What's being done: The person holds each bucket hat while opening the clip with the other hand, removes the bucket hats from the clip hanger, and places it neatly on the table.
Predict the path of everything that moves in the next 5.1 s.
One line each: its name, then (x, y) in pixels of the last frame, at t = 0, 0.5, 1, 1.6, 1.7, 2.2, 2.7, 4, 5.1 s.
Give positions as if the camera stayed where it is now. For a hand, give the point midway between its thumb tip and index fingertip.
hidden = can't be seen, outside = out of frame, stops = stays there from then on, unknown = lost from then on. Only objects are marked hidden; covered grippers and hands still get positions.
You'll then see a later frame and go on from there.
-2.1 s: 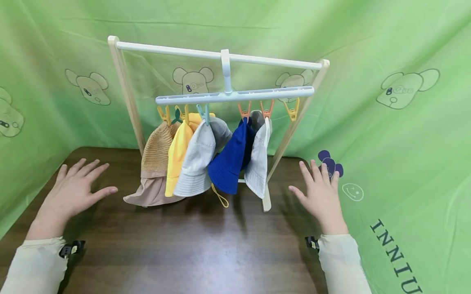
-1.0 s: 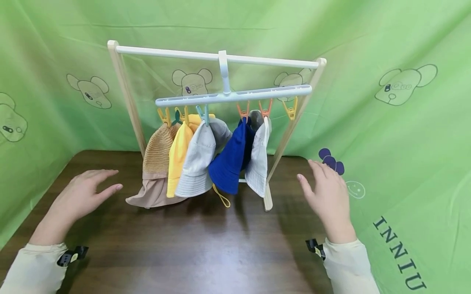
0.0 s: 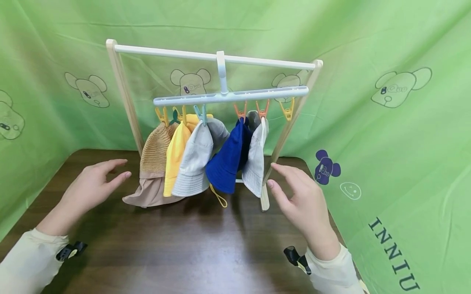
tan woven bucket hat: (152, 167) (152, 167) (152, 167) (152, 167) (152, 167) (152, 167) (152, 167) (152, 167) (149, 156)
left hand: (142, 167) (148, 161) (153, 148) (160, 134) (160, 131) (167, 121) (172, 111) (180, 116) (178, 118)
right hand: (283, 174) (256, 176) (231, 181) (214, 181) (212, 181) (201, 179) (183, 182) (148, 182) (165, 145)

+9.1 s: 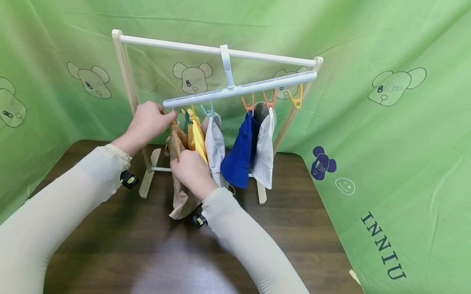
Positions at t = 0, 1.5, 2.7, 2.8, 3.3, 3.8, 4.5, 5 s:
right hand: (190, 164) (197, 180) (202, 181) (202, 181) stops

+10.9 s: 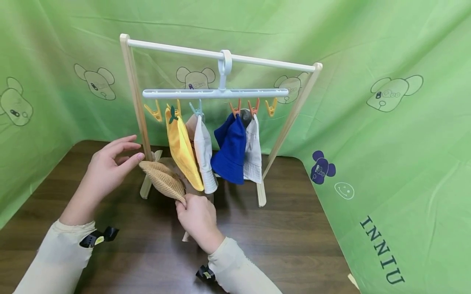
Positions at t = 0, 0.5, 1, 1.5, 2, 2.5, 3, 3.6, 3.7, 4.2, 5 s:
tan woven bucket hat: (166, 181) (164, 186) (162, 191) (161, 195) (160, 197) (160, 200) (162, 205) stops
left hand: (155, 151) (150, 156) (149, 157) (153, 159) (150, 159) (150, 160) (150, 160) (151, 161) stops
right hand: (193, 206) (185, 212) (180, 216) (177, 222) (173, 223) (166, 229) (166, 218) (205, 178) (207, 176) (215, 175) (212, 176)

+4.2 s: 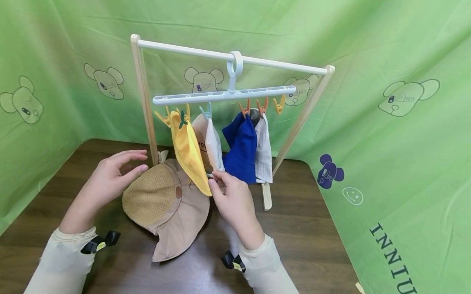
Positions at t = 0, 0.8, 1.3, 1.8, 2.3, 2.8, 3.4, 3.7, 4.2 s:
left hand: (160, 162) (161, 161) (178, 171) (191, 166) (197, 146) (197, 135) (189, 118) (189, 112) (197, 111)
right hand: (222, 177) (219, 178) (214, 181) (213, 183) (213, 184) (211, 186) stops

